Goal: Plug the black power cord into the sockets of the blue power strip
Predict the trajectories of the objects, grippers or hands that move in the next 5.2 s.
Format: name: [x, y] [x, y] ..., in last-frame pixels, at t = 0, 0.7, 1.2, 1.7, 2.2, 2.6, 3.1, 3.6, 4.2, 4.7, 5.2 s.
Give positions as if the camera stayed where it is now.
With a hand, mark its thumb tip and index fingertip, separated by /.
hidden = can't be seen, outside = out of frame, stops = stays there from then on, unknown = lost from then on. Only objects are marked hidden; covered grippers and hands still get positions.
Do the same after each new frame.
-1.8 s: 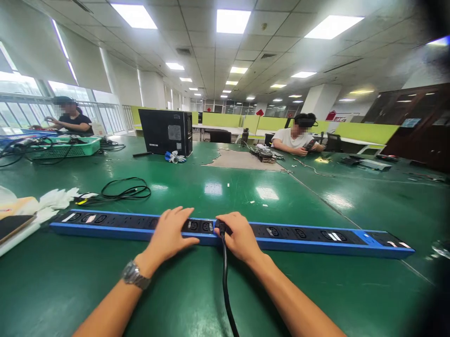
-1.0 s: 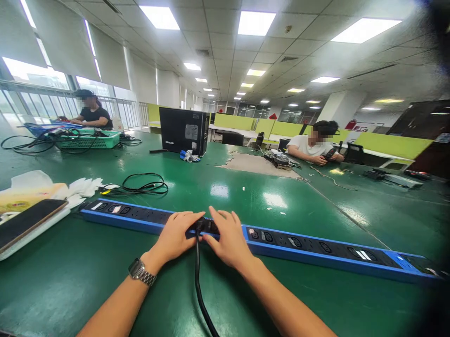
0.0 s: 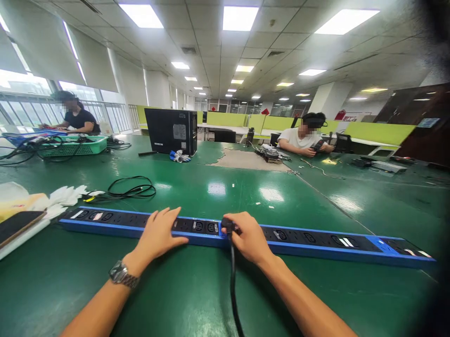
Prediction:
black power cord with plug: [229, 227] [183, 222] [187, 216] [273, 231] [275, 232] [231, 227] [226, 228] [242, 224] [276, 234] [240, 223] [226, 229]
left hand: [189, 237]/[187, 211] [178, 236]/[179, 215] [195, 218]/[196, 207] [272, 233]/[272, 225] [220, 240]/[215, 217] [221, 241]/[214, 219] [219, 240]/[218, 221] [238, 227]/[247, 215] [270, 237]/[272, 226] [208, 238]/[208, 218] [209, 239]/[210, 218]
right hand: [226, 225]/[224, 216] [183, 224]/[181, 219] [265, 228]/[265, 220] [298, 230]/[293, 227] [268, 230]/[269, 222] [223, 224]/[227, 219] [221, 228]/[223, 221] [298, 233]/[292, 226] [275, 239]/[270, 221] [238, 224]/[236, 212] [225, 234]/[221, 219]

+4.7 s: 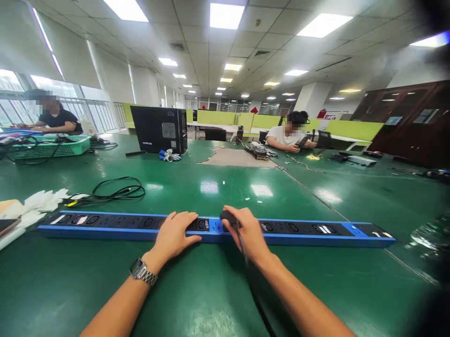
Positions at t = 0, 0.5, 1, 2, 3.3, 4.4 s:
black power cord with plug: [229, 219] [217, 226] [230, 219] [264, 213] [174, 224] [218, 225]
left hand: [199, 236]/[199, 216] [200, 237]/[200, 216] [232, 222]/[236, 212] [167, 235]/[163, 214] [166, 234]/[167, 213] [193, 237]/[190, 207]
right hand: [227, 220]/[225, 209] [215, 231]/[211, 217] [279, 226]/[276, 221] [252, 215]/[252, 205] [174, 224]/[173, 221] [216, 233]/[215, 214]

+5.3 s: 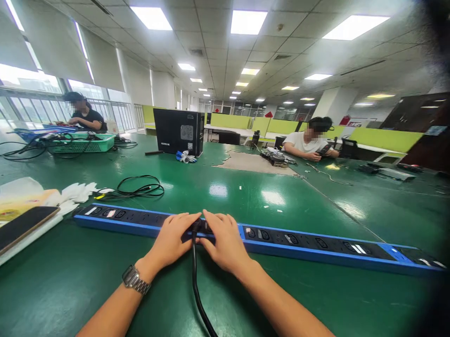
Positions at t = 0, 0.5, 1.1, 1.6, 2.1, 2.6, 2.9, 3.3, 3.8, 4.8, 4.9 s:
black power cord with plug: [196, 227] [281, 234] [291, 236] [240, 230] [255, 226] [289, 238] [301, 230] [242, 228] [255, 226] [302, 230] [278, 226]
left hand: [193, 234]/[198, 215] [281, 237]/[283, 228] [227, 242]/[223, 218] [225, 243]/[221, 220] [255, 230]/[259, 218] [281, 245]/[282, 224] [228, 242]/[226, 217] [223, 243]/[221, 221] [252, 230]/[260, 219] [227, 238]/[222, 211] [200, 237]/[194, 210]
right hand: [205, 237]/[202, 213] [310, 244]/[302, 237] [285, 234]/[283, 224] [235, 231]/[234, 227] [302, 243]/[299, 233] [285, 244]/[281, 227] [286, 232]/[283, 221] [240, 230]/[235, 226] [304, 237]/[299, 235] [289, 231]/[291, 221] [267, 228]/[269, 218]

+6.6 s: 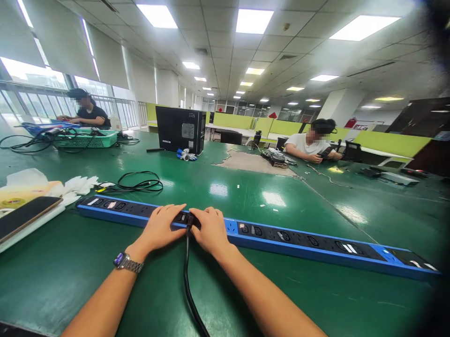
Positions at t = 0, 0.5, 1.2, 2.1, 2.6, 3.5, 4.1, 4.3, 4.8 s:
black power cord with plug: [191, 220] [218, 220] [235, 227] [191, 220] [207, 210] [278, 234] [242, 213] [199, 216] [190, 219]
left hand: [184, 229]/[187, 207] [223, 223]/[223, 211] [232, 225]/[235, 221] [179, 231]/[176, 208] [213, 215]/[215, 203] [276, 236]/[277, 230] [186, 230]/[185, 210] [187, 231]/[185, 210] [191, 224]/[196, 209]
right hand: [190, 226]/[188, 214] [286, 233]/[281, 230] [246, 230]/[238, 218] [192, 221]/[187, 216] [292, 249]/[294, 236] [284, 246]/[287, 228] [240, 217]/[237, 208] [196, 215]/[196, 211] [214, 228]/[219, 208]

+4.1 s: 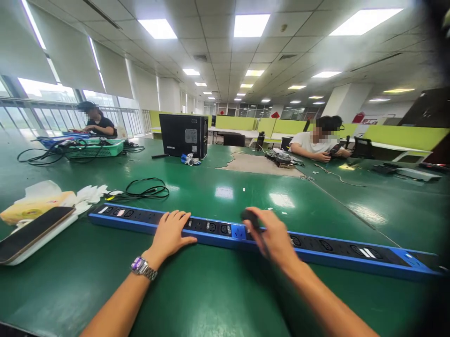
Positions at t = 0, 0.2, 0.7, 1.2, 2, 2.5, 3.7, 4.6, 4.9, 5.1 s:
black power cord with plug: [250, 218] [206, 222] [197, 225] [240, 228] [199, 222] [198, 226] [268, 217] [251, 229] [292, 234] [298, 239]
left hand: [194, 237]/[192, 216] [195, 237]/[192, 216] [198, 230]/[203, 215] [241, 232]/[245, 224] [192, 237]/[191, 215] [200, 226]/[203, 218] [192, 236]/[189, 214] [250, 228]/[261, 220] [289, 236]/[295, 228] [292, 241]/[298, 232]
right hand: [248, 222]/[245, 213] [203, 221]/[203, 216] [222, 234]/[226, 213] [279, 248]/[278, 237] [198, 224]/[198, 221] [283, 246]/[281, 235] [262, 219]/[260, 211] [304, 247]/[303, 234] [303, 247]/[300, 233] [294, 246]/[293, 230]

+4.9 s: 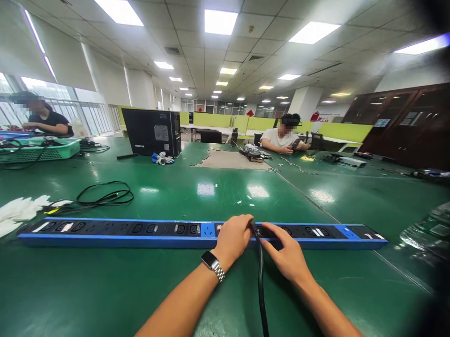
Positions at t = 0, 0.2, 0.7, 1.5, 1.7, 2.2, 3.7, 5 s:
black power cord with plug: [252, 226] [258, 230] [195, 225] [162, 223] [202, 227] [208, 229] [162, 229] [251, 229]
left hand: [250, 229]/[255, 219] [253, 233]/[258, 223] [152, 243]/[149, 217] [164, 224]/[170, 213] [196, 229]/[205, 218] [186, 246]/[186, 212] [159, 234]/[167, 220] [205, 242]/[200, 213]
right hand: [262, 237]/[261, 224] [254, 238]/[254, 222] [193, 228]/[193, 219] [231, 232]/[234, 221] [237, 237]/[238, 225] [212, 236]/[206, 220] [187, 245]/[186, 220] [250, 229]/[248, 219]

